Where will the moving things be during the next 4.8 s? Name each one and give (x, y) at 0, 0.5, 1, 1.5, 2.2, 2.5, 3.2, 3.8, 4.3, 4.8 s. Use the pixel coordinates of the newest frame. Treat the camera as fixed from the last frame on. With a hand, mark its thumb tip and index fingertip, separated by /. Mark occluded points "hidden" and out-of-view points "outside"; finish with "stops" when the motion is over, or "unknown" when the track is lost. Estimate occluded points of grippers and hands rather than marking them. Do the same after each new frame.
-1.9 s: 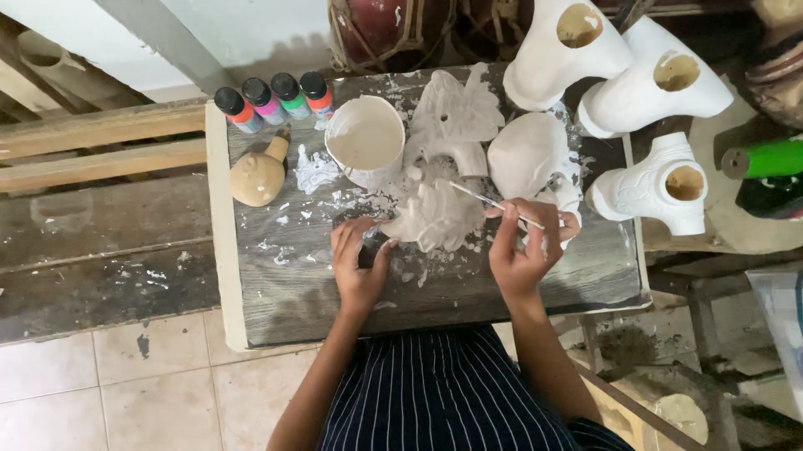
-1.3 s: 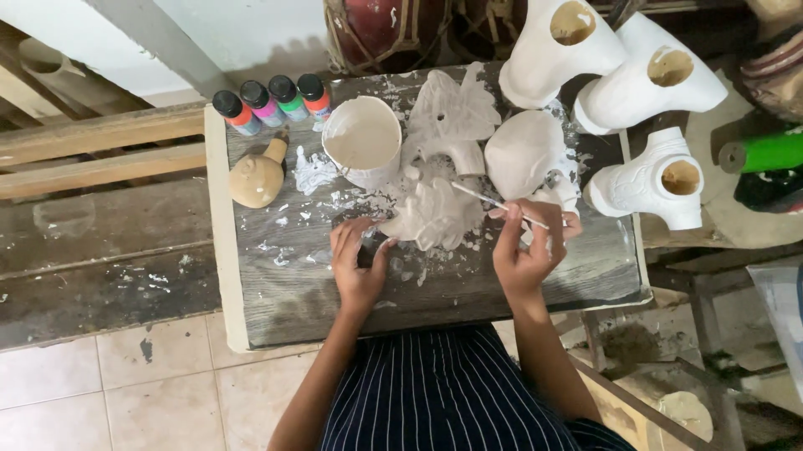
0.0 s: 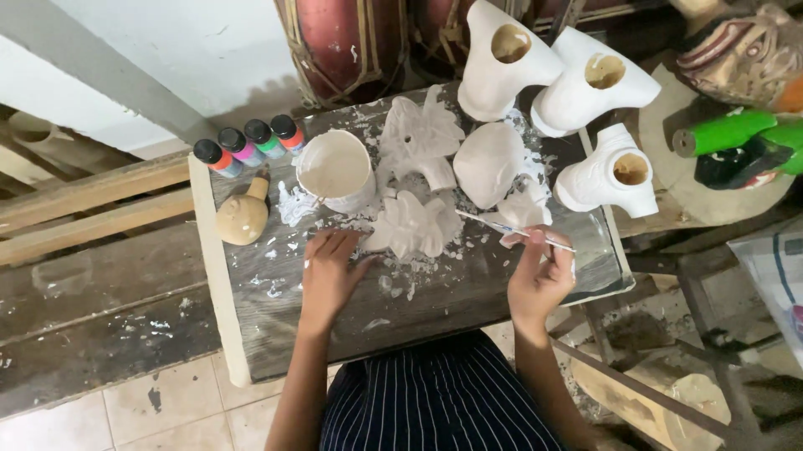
thin paintbrush: (514, 231) (420, 148) (352, 126) (347, 161) (397, 142) (450, 166) (483, 224) (480, 226) (483, 221) (486, 217)
left hand: (374, 257)/(360, 235) (381, 265)/(374, 242) (372, 277)/(369, 259) stops
right hand: (539, 235)/(534, 236) (429, 145)/(422, 146) (345, 137)/(349, 139) (345, 158)/(341, 149) (425, 119)/(420, 124) (514, 148)/(502, 149) (529, 220)/(522, 220) (516, 222)/(511, 225) (529, 219)/(521, 221) (525, 217)/(520, 217)

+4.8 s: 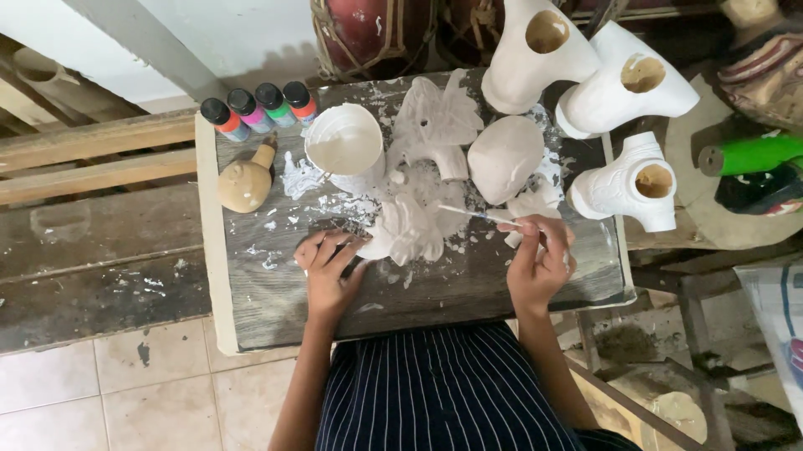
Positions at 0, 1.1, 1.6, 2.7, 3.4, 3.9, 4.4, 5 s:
right hand: (530, 222)/(525, 221) (536, 224)/(525, 225) (533, 226)/(525, 228) (526, 222)/(517, 228) (532, 219)/(527, 221) (528, 219)/(521, 221) (520, 217)/(512, 223) (512, 212)/(507, 215)

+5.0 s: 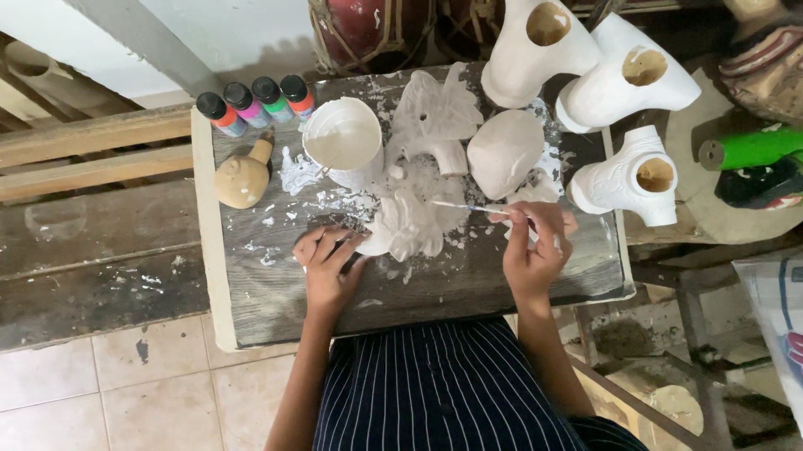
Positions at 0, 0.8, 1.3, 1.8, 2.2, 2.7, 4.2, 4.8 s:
right hand: (515, 205)/(510, 209) (512, 208)/(508, 212) (525, 211)/(518, 215) (537, 208)/(530, 215) (530, 211)/(520, 215) (534, 213)/(524, 211) (524, 208)/(516, 212) (516, 207)/(514, 209)

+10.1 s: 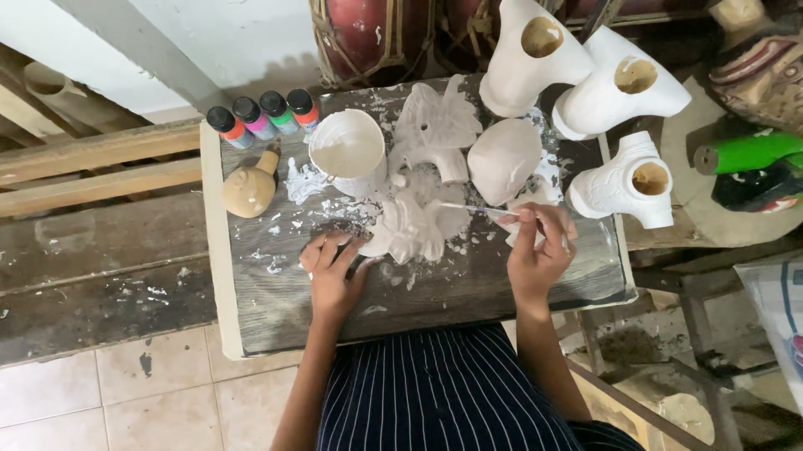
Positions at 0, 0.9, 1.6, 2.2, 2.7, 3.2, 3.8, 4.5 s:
thin paintbrush: (492, 210) (471, 221) (463, 219) (468, 214) (450, 223) (468, 206) (456, 214) (470, 202)
left hand: (375, 259)/(365, 238) (375, 261)/(367, 237) (371, 258)/(364, 238) (371, 259)/(364, 240) (370, 262)/(364, 243) (371, 262)/(370, 249) (379, 255)/(375, 238) (377, 240)/(377, 215)
right hand: (522, 206)/(517, 212) (514, 215)/(504, 219) (505, 212)/(498, 216) (503, 208)/(490, 213) (483, 213)/(475, 222) (504, 203)/(494, 207) (494, 197)/(490, 201) (510, 178)/(503, 187)

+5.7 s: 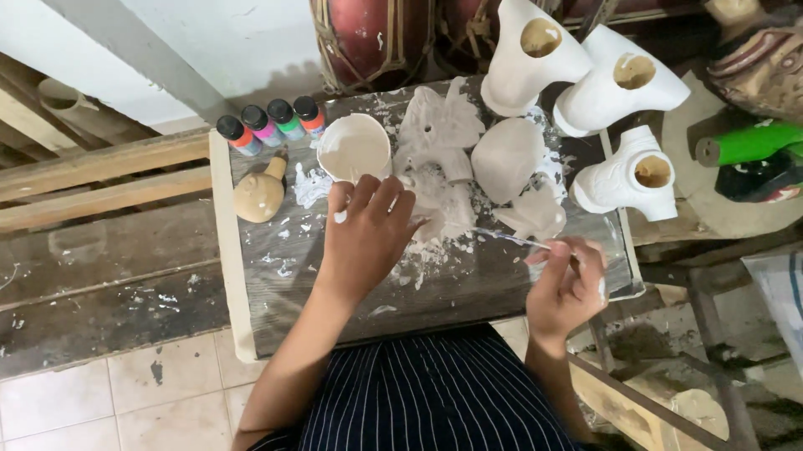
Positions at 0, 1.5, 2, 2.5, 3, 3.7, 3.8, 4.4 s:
thin paintbrush: (517, 241) (501, 185) (478, 196) (487, 203) (490, 211) (491, 209) (479, 212) (474, 198)
left hand: (422, 213)/(401, 207) (392, 218)/(387, 203) (395, 212)/(389, 197) (394, 211)/(388, 196) (391, 211)/(388, 195) (391, 218)/(388, 203) stops
right hand: (560, 243)/(548, 248) (575, 161)/(549, 173) (533, 180)/(516, 189) (532, 196)/(513, 199) (537, 204)/(520, 210) (540, 201)/(523, 204) (527, 202)/(511, 207) (523, 189)/(511, 192)

